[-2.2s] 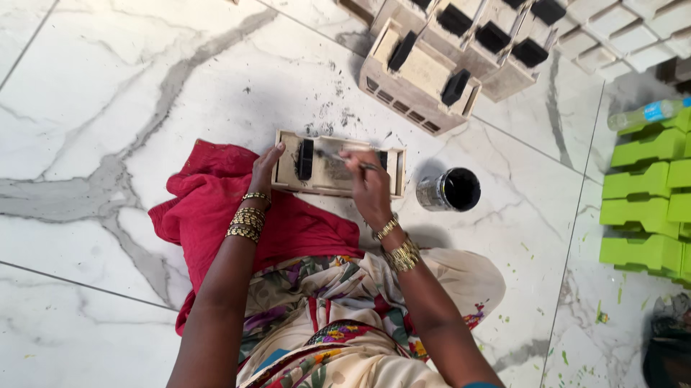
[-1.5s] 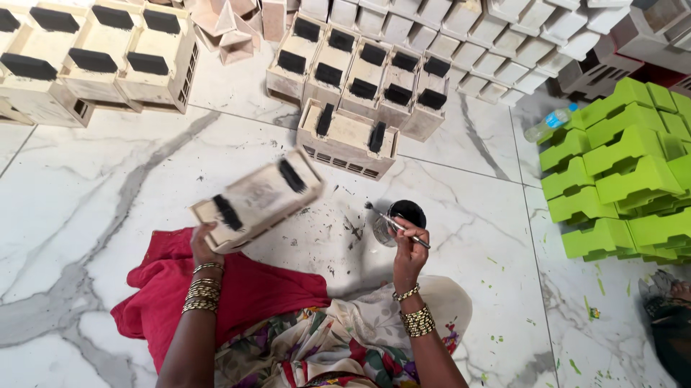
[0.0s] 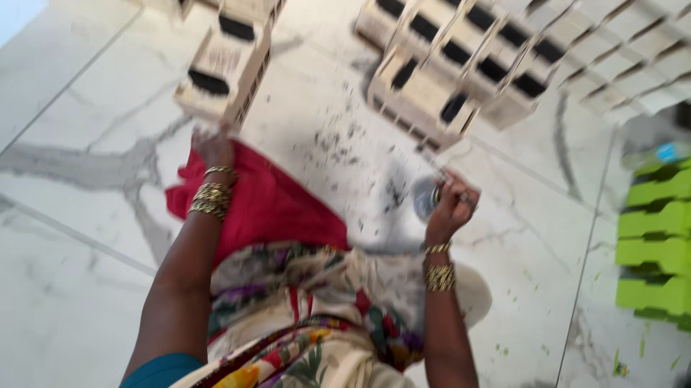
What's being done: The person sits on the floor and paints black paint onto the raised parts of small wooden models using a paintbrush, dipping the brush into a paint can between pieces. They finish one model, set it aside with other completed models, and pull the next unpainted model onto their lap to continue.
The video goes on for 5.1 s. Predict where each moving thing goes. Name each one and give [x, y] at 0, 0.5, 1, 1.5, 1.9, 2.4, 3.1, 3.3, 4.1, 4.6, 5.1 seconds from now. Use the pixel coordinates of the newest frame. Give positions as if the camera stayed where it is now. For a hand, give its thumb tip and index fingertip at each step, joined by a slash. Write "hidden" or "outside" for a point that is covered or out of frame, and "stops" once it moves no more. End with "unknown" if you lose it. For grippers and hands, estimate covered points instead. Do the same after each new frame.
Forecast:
paintbrush: [445, 176] [462, 190] [489, 220] [463, 194] [453, 190] [443, 196] [427, 209] [412, 208] [443, 201] [378, 157] [378, 165]
wooden bus model with black wheels and stained underside: [225, 67] [225, 67] [225, 67] [225, 67] [225, 67] [225, 67] [225, 67] [225, 67] [225, 67] [225, 67] [190, 63]
red cloth: [254, 205] [232, 206] [231, 203] [256, 203] [258, 208] [255, 211] [256, 221] [254, 219] [270, 226] stops
left hand: [226, 116]/[206, 117] [327, 224]/[316, 218] [343, 241]/[334, 233] [332, 268]/[339, 262] [258, 262]/[248, 245] [370, 224]/[359, 204] [383, 288]/[353, 276] [386, 277]/[378, 272] [326, 196]/[312, 199] [294, 105]/[288, 97] [255, 60]/[233, 50]
right hand: [450, 184]/[456, 187] [464, 194]/[471, 200] [493, 228]/[502, 235] [465, 197]/[475, 203] [456, 198]/[467, 204] [451, 207]/[461, 213] [437, 220]/[450, 226] [423, 218]/[438, 225] [451, 211]/[462, 213] [388, 162]/[396, 161] [386, 170]/[391, 169]

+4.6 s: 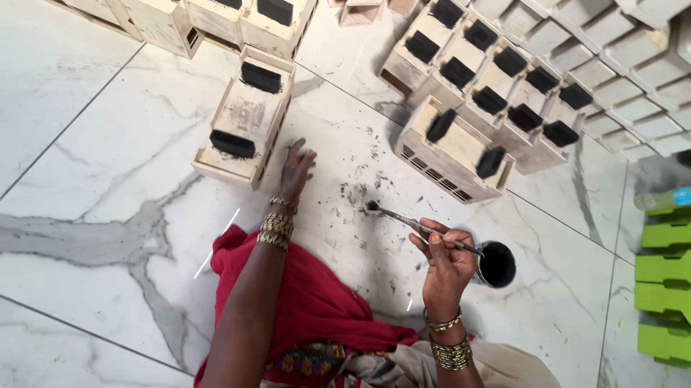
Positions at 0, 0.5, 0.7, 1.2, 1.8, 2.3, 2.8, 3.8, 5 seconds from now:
paintbrush: [424, 228] [413, 225] [397, 225] [411, 226] [475, 292] [436, 257] [408, 225] [393, 255] [389, 250]
wooden bus model with black wheels and stained underside: [245, 116] [202, 114] [197, 118] stops
wooden bus model with black wheels and clean underside: [279, 16] [279, 16] [279, 16] [308, 78] [371, 198] [376, 197] [388, 231] [386, 231] [382, 240]
left hand: [314, 152]/[305, 139] [267, 98]/[242, 86] [291, 67]/[275, 35] [303, 134]/[304, 125] [320, 230]/[325, 222] [329, 183]/[310, 175] [346, 195]/[337, 184] [340, 187]/[338, 183] [327, 198]/[333, 189]
right hand: [436, 235]/[445, 235] [422, 231]/[428, 230] [408, 231]/[412, 230] [425, 234]/[432, 236] [486, 302]/[496, 305] [443, 262]/[453, 265] [407, 226]/[410, 227] [393, 253]/[395, 258] [393, 251]/[399, 252]

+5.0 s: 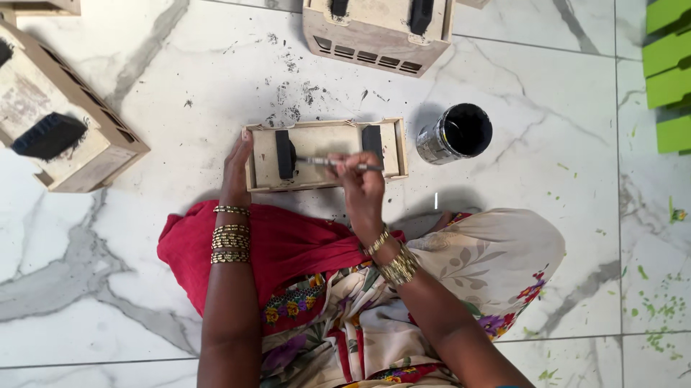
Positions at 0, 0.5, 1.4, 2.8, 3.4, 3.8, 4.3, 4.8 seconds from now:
paintbrush: [337, 163] [338, 137] [264, 174] [424, 142] [372, 158] [358, 177] [366, 194] [419, 159]
wooden bus model with black wheels and clean underside: [326, 155] [325, 156] [343, 144] [329, 149] [335, 147] [336, 145] [334, 148] [331, 148]
left hand: [244, 137]/[255, 124] [239, 135]/[257, 124] [217, 126]/[272, 116] [262, 135]/[262, 121] [271, 131]/[260, 122] [271, 130]/[261, 121] [267, 132]/[258, 124] [263, 134]/[257, 125]
right hand: [342, 162]/[348, 161] [344, 135]/[347, 137] [263, 195]/[262, 194] [430, 151]/[433, 153] [383, 173]/[362, 160] [361, 190]/[352, 189] [376, 214]/[362, 210] [422, 164]/[419, 167]

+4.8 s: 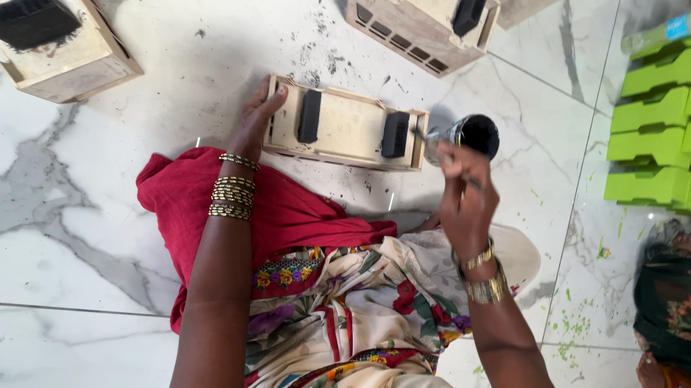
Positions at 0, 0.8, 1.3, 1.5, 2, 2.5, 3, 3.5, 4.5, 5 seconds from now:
paintbrush: [447, 157] [471, 175] [455, 130] [423, 143] [422, 146] [433, 163] [441, 168] [424, 147] [442, 157] [450, 155]
wooden bus model with black wheels and clean underside: [345, 125] [343, 125] [318, 114] [301, 114] [290, 114] [294, 117] stops
left hand: [284, 91]/[271, 79] [282, 92]/[272, 78] [244, 103]/[243, 105] [228, 90]/[236, 97] [213, 94]/[221, 90] [215, 94]/[222, 91] stops
right hand: [447, 162]/[446, 164] [459, 173]/[464, 177] [465, 134]/[473, 136] [425, 143]/[432, 145] [422, 142]/[426, 145] [435, 157]/[440, 159] [436, 169]/[439, 171] [429, 147]/[431, 151] [444, 157]/[450, 160] [454, 156]/[461, 157]

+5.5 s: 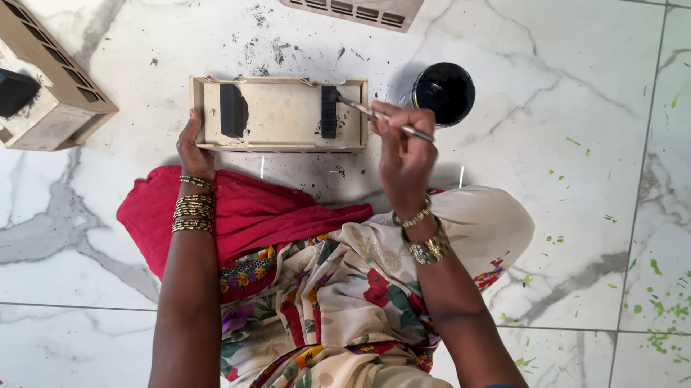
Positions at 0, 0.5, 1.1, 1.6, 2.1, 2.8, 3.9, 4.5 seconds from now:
paintbrush: [384, 117] [384, 120] [306, 86] [295, 111] [284, 106] [280, 78] [336, 90] [345, 109]
wooden bus model with black wheels and clean underside: [279, 114] [293, 110] [302, 105] [313, 102] stops
left hand: [191, 112]/[206, 109] [194, 98]/[216, 92] [224, 85]/[245, 85] [230, 88]/[251, 91] [232, 90]/[251, 89] [231, 89]/[250, 89] [227, 85]/[251, 93] [224, 85]/[246, 85]
right hand: [384, 120]/[391, 123] [384, 119]/[393, 120] [312, 82]/[324, 78] [298, 107]/[307, 107] [290, 104]/[297, 100] [285, 72]/[294, 67] [339, 83]/[350, 83] [357, 130]/[343, 129]

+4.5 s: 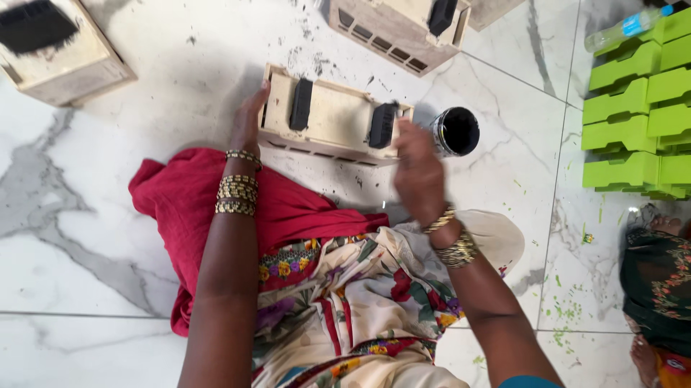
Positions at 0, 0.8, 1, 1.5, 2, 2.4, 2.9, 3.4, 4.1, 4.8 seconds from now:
paintbrush: [402, 129] [355, 144] [357, 153] [435, 145] [426, 127] [363, 121] [354, 143] [454, 153] [507, 176] [528, 144]
wooden bus model with black wheels and clean underside: [335, 116] [337, 117] [337, 116] [335, 118] [332, 117] [333, 119] [333, 119] [324, 113] [329, 117] [126, 64]
left hand: [266, 84]/[270, 88] [268, 85]/[270, 94] [269, 86]/[273, 93] [265, 85]/[271, 93] [261, 85]/[263, 92] [263, 87]/[268, 97] [260, 89]/[265, 95] [252, 87]/[254, 80] [272, 88]/[263, 96] [113, 171]/[56, 168]
right hand: [405, 148]/[400, 145] [359, 164]/[351, 158] [369, 157]/[356, 151] [436, 139]/[442, 140] [429, 128]/[441, 127] [366, 116]/[377, 116] [360, 145]/[368, 143] [463, 155]/[474, 155] [526, 180]/[543, 178] [546, 149]/[560, 156]

